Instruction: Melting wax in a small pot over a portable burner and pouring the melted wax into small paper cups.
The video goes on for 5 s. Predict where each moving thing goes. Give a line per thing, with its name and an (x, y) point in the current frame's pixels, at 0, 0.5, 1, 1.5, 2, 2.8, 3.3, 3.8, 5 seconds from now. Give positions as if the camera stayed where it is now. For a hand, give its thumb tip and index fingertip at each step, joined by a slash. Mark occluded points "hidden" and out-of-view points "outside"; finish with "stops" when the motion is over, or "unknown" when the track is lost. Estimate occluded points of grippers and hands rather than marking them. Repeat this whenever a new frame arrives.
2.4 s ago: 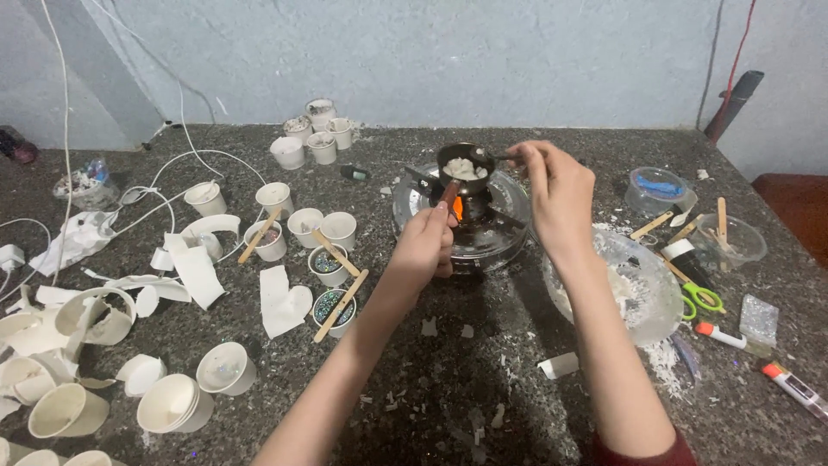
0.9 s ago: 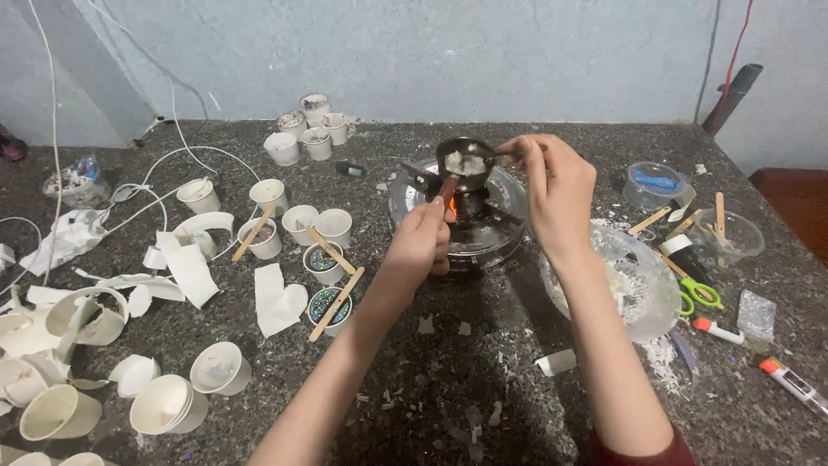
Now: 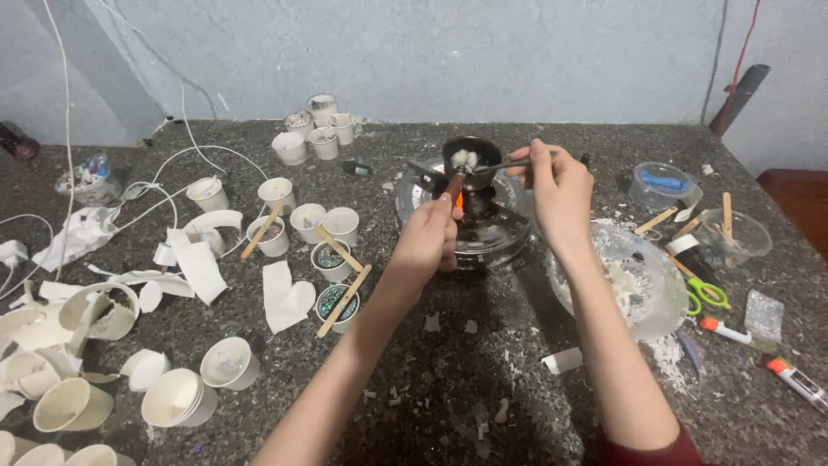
dark metal spoon: (499, 166) (507, 148) (506, 156) (505, 163) (504, 159) (509, 144) (510, 153) (502, 154) (519, 154)
right hand: (541, 142)/(513, 158) (540, 129)/(518, 144) (560, 133)/(528, 148) (546, 135)/(517, 153) (537, 137)/(511, 154) (547, 126)/(522, 142) (562, 129)/(531, 143) (543, 129)/(519, 145) (566, 127)/(539, 143)

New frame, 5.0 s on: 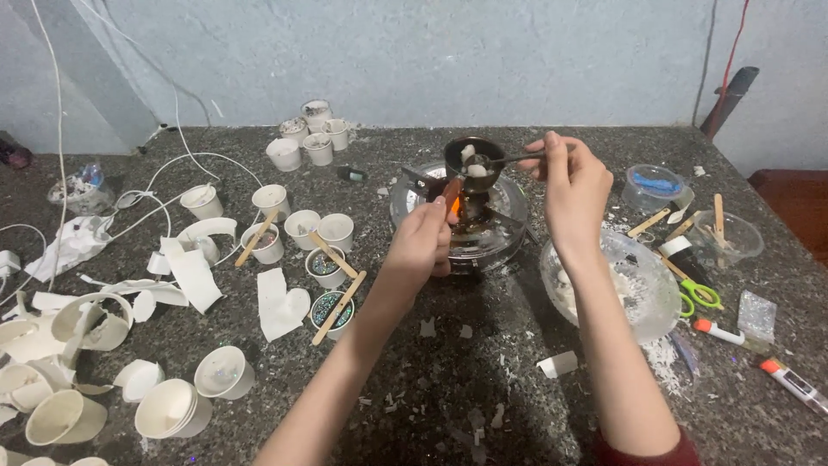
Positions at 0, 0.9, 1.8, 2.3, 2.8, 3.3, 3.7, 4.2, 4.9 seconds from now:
dark metal spoon: (511, 159) (515, 155) (497, 168) (496, 165) (499, 165) (500, 169) (494, 172) (486, 166) (492, 154)
right hand: (557, 132)/(531, 147) (562, 130)/(534, 146) (520, 148)/(507, 164) (536, 135)/(511, 157) (521, 147)/(505, 162) (530, 139)/(511, 163) (514, 146)/(502, 164) (518, 154)/(500, 162) (546, 136)/(513, 145)

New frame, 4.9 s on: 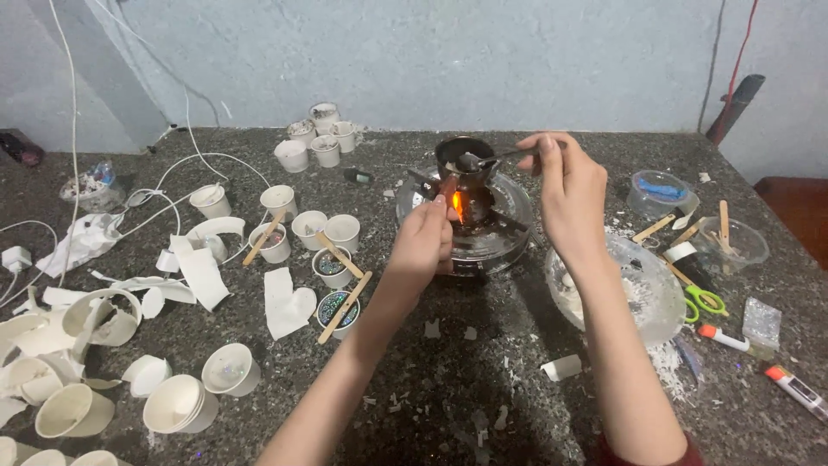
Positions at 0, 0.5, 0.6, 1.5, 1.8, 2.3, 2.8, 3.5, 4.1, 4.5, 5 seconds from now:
small black pot with wooden handle: (463, 164) (466, 170) (467, 172) (467, 168) (471, 170) (471, 169) (470, 174) stops
dark metal spoon: (499, 157) (497, 162) (497, 162) (490, 164) (499, 161) (500, 160) (500, 176) (510, 169) (506, 173) (509, 176) (514, 167)
left hand: (437, 197)/(458, 219) (437, 201)/(458, 223) (439, 201)/(459, 223) (444, 200)/(464, 222) (446, 202)/(465, 223) stops
right hand: (553, 140)/(520, 148) (537, 146)/(515, 156) (536, 146)/(515, 157) (535, 146)/(508, 155) (543, 140)/(521, 151) (536, 146)/(510, 151) (534, 148)/(508, 166) (549, 141)/(521, 157) (545, 147)/(518, 166) (542, 154)/(517, 170) (567, 140)/(545, 160)

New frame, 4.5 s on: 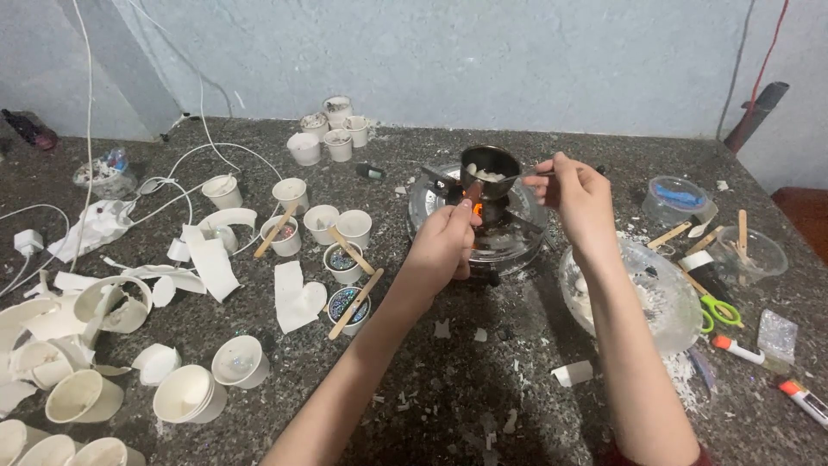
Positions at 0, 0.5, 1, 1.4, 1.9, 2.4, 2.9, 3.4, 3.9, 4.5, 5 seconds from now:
dark metal spoon: (525, 176) (531, 167) (519, 172) (518, 162) (520, 163) (514, 169) (514, 169) (519, 164) (523, 155) (523, 166) (526, 172)
right hand: (560, 154)/(534, 170) (587, 141)/(563, 161) (546, 152)/(526, 165) (562, 137)/(529, 154) (555, 145)/(531, 160) (546, 149)/(525, 166) (549, 146)/(525, 163) (564, 139)/(532, 158) (567, 138)/(532, 154) (556, 144)/(531, 162) (563, 146)/(538, 164)

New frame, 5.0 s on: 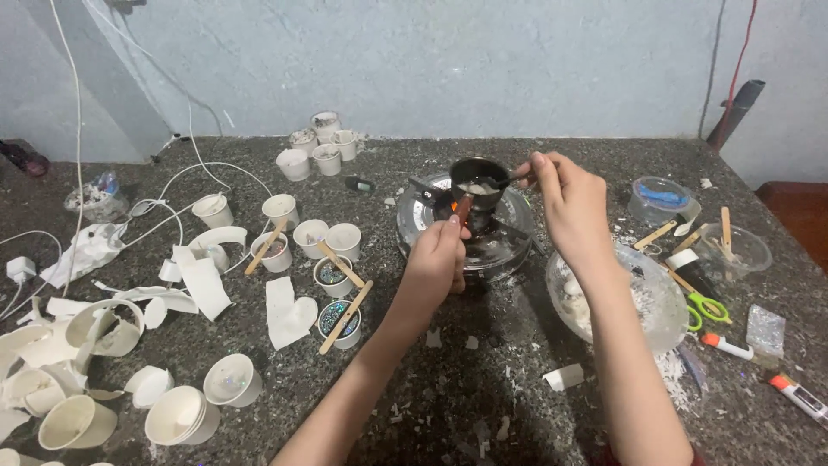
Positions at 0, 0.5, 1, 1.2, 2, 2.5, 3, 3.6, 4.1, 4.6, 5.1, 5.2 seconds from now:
dark metal spoon: (507, 180) (507, 185) (511, 176) (507, 169) (501, 181) (509, 159) (508, 176) (497, 180) (492, 191) (505, 186) (494, 182) (498, 182)
right hand: (541, 153)/(518, 171) (537, 161)/(512, 178) (543, 151)/(522, 167) (536, 147)/(515, 160) (524, 156)/(513, 176) (548, 145)/(524, 157) (543, 150)/(522, 172) (522, 160)/(509, 179) (511, 169)/(495, 188) (531, 164)/(509, 180) (518, 166)/(497, 179) (525, 162)/(503, 179)

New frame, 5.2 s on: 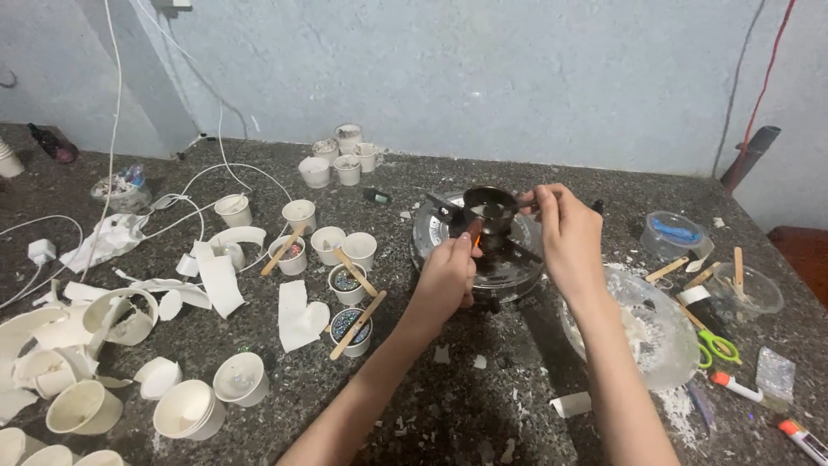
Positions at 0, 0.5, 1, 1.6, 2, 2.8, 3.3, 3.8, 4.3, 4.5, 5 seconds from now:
right hand: (546, 188)/(523, 202) (534, 196)/(518, 205) (536, 192)/(515, 202) (545, 188)/(523, 203) (555, 185)/(530, 201) (536, 191)/(516, 200) (543, 194)/(516, 203) (553, 180)/(530, 186) (540, 187)/(523, 199) (535, 193)/(517, 208) (537, 190)/(526, 203)

